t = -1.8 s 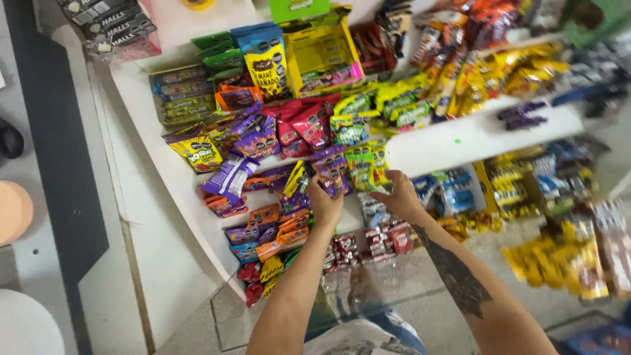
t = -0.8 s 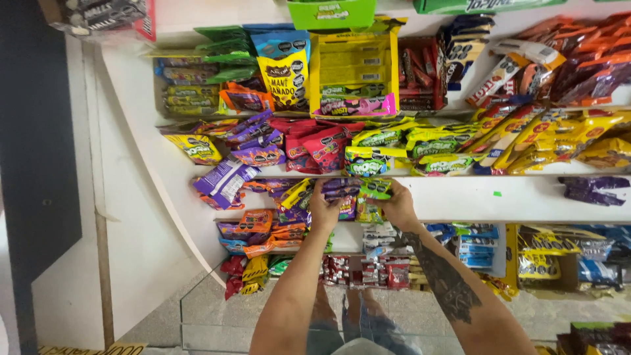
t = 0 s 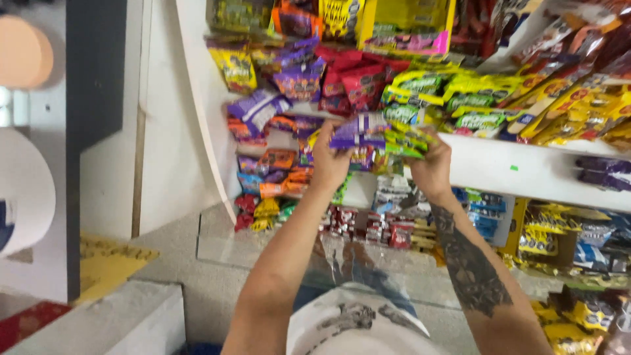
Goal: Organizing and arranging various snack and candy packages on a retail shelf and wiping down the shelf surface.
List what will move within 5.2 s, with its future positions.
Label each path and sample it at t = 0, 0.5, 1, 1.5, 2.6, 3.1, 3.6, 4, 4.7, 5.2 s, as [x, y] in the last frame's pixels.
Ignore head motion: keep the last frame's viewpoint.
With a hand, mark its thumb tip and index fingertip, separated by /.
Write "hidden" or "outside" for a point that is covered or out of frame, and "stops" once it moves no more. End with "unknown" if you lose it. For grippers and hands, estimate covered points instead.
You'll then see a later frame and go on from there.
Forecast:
stack of purple candy packets: [359, 138] [329, 202] [332, 226] [328, 217] [328, 217] hidden hidden hidden hidden hidden
stack of green candy packets: [406, 140] [364, 206] [357, 227] [353, 219] [353, 219] hidden hidden hidden hidden hidden
bunch of purple and yellow candy packets: [308, 138] [308, 138] [308, 138] [308, 138] [303, 142] [315, 192] [344, 225] [319, 203] stops
bunch of orange candy packets: [244, 130] [244, 130] [244, 130] [244, 130] [244, 130] [244, 130] [244, 130] [244, 130] [261, 141] [260, 134]
left hand: [361, 149]/[349, 128] [338, 201]/[326, 186] [340, 225]/[328, 214] [322, 186]/[305, 177] [302, 133]/[284, 125] [318, 187]/[302, 177] [344, 225]/[321, 216] [277, 185]/[253, 165] [242, 123]/[239, 109] [251, 126]/[250, 121]
right hand: [395, 149]/[406, 138] [354, 209]/[362, 200] [350, 222]/[363, 217] [346, 206]/[349, 200] [304, 142]/[312, 123] [320, 198]/[323, 183] [335, 219]/[350, 211] [327, 199]/[331, 178] [280, 141]/[273, 126] [276, 145]/[265, 130]

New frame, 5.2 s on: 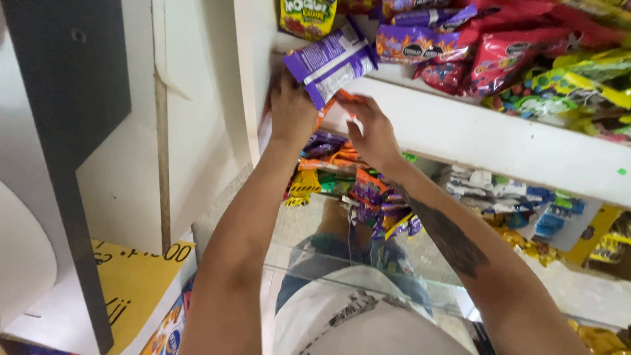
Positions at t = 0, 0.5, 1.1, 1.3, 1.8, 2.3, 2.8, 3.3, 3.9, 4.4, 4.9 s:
bunch of orange candy packets: [326, 107] [339, 212] [345, 196] [345, 196] [345, 196] [345, 196] [345, 196] [345, 196] hidden hidden hidden
large purple candy bag: [330, 63] [330, 63] [330, 63] [342, 57] [367, 58] hidden hidden hidden hidden hidden hidden
bunch of yellow, purple and red candy bags: [380, 22] [380, 22] [380, 22] [380, 22] [380, 22] [374, 26] [381, 35] [387, 105] [354, 216] [397, 211] [397, 211]
left hand: [316, 96]/[316, 88] [339, 192]/[336, 201] [336, 120]/[319, 110] [325, 71]/[332, 79] [355, 31]/[352, 44] outside [362, 18]/[365, 24] [361, 135]/[368, 136] [342, 221]/[345, 213] [414, 189]/[429, 175] [538, 91]/outside
right hand: [351, 129]/[340, 107] [359, 222]/[353, 213] [360, 182]/[354, 170] [367, 147]/[357, 133] [405, 55]/outside [419, 33]/outside [419, 44]/[395, 18] [423, 144]/[406, 144] [375, 228]/[361, 218] [422, 200]/[435, 180] [590, 131]/outside

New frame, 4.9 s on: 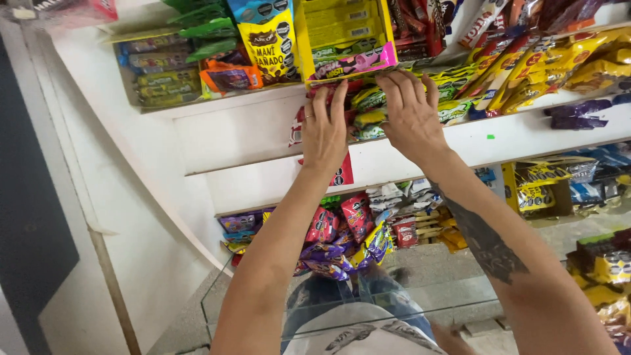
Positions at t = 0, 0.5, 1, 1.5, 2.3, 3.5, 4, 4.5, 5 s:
bunch of red candy bags: [308, 116] [322, 118] [335, 134] [388, 256] stops
bunch of yellow-green Mogul bags: [373, 108] [375, 107] [382, 124] [416, 232] [427, 238] [427, 238] [427, 238] hidden hidden
small red candy bag: [337, 170] [337, 170] [337, 170] [337, 170] [333, 168] [384, 260] hidden hidden hidden
bunch of yellow-green Mogul bags: [449, 97] [449, 97] [449, 97] [449, 97] [449, 97] [429, 235] [495, 228] stops
bunch of long yellow and red snack bars: [508, 71] [508, 71] [508, 71] [508, 71] [508, 71] [508, 71] [508, 71] [510, 71] [511, 122]
left hand: [340, 122]/[343, 84] [333, 108]/[341, 94] [317, 159]/[332, 139] [386, 256]/[390, 241] [360, 165]/[318, 161] [400, 271]/[396, 242] [495, 131]/[466, 102] [530, 93]/[505, 64] [528, 145]/[499, 120]
right hand: [388, 129]/[381, 81] [383, 101]/[382, 98] [420, 121]/[396, 131] [420, 226]/[417, 229] [446, 108]/[455, 68] [430, 238]/[422, 233] [548, 127]/[555, 106] [519, 77]/[539, 46] [544, 131]/[538, 123]

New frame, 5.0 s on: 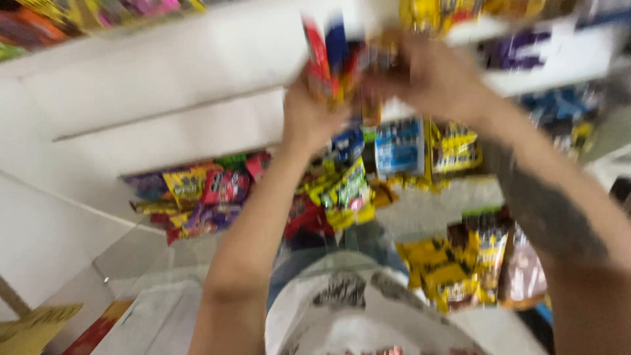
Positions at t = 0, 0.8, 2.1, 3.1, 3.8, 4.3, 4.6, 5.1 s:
bunch of long yellow and red snack bars: [343, 67] [348, 205] hidden hidden hidden hidden hidden hidden
left hand: [368, 97]/[342, 64] [331, 223]/[322, 194] outside outside outside outside outside outside
right hand: [364, 83]/[363, 71] [370, 182]/[359, 151] outside outside outside outside outside outside

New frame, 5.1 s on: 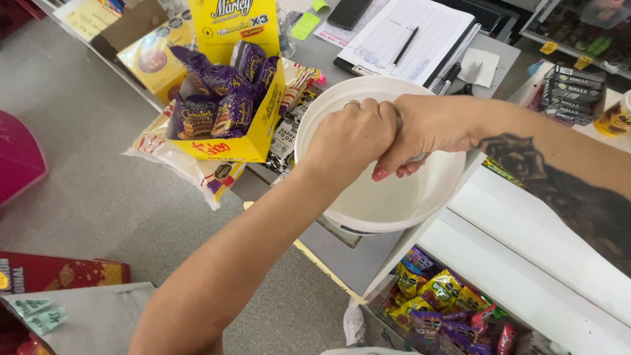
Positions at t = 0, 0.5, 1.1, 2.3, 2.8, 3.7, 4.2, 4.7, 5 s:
white cleaning cloth: [396, 133] [384, 137] [375, 143] [544, 225] outside outside outside outside outside
left hand: [367, 125]/[379, 106] [375, 145]/[366, 140] [377, 166]/[366, 150] [557, 250]/[554, 199] [614, 317]/[622, 296] outside outside outside/[627, 285] outside/[600, 261]
right hand: [378, 179]/[375, 163] [386, 156]/[392, 136] [376, 112]/[386, 115] [493, 244]/[528, 204] [630, 327]/outside outside outside outside outside

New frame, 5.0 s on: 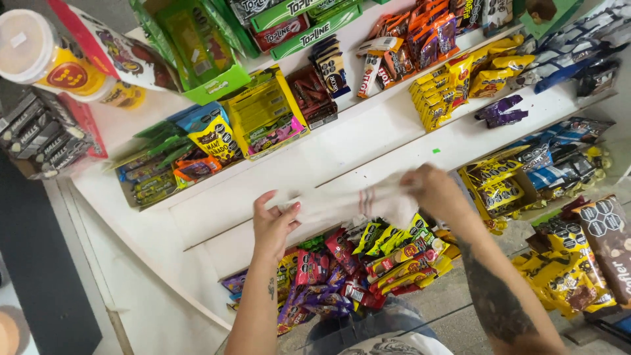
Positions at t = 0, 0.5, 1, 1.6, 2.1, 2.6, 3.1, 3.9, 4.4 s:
white cleaning cloth: [355, 205] [396, 118] [314, 167] [202, 210] [222, 210] [360, 146] [382, 119] [336, 133] [248, 183]
left hand: [301, 204]/[275, 192] [302, 217]/[297, 213] [270, 256]/[273, 252] [200, 306]/[208, 299] [215, 293]/[221, 286] [232, 244]/[234, 237] [243, 248]/[247, 244] [220, 283]/[227, 278] [201, 297]/[211, 291]
right hand: [409, 195]/[398, 178] [371, 127]/[393, 97] [272, 186]/[279, 159] [185, 234]/[176, 228] [221, 237]/[213, 232] [361, 157]/[352, 154] [367, 128]/[384, 103] [342, 125]/[346, 124] [244, 194]/[243, 175]

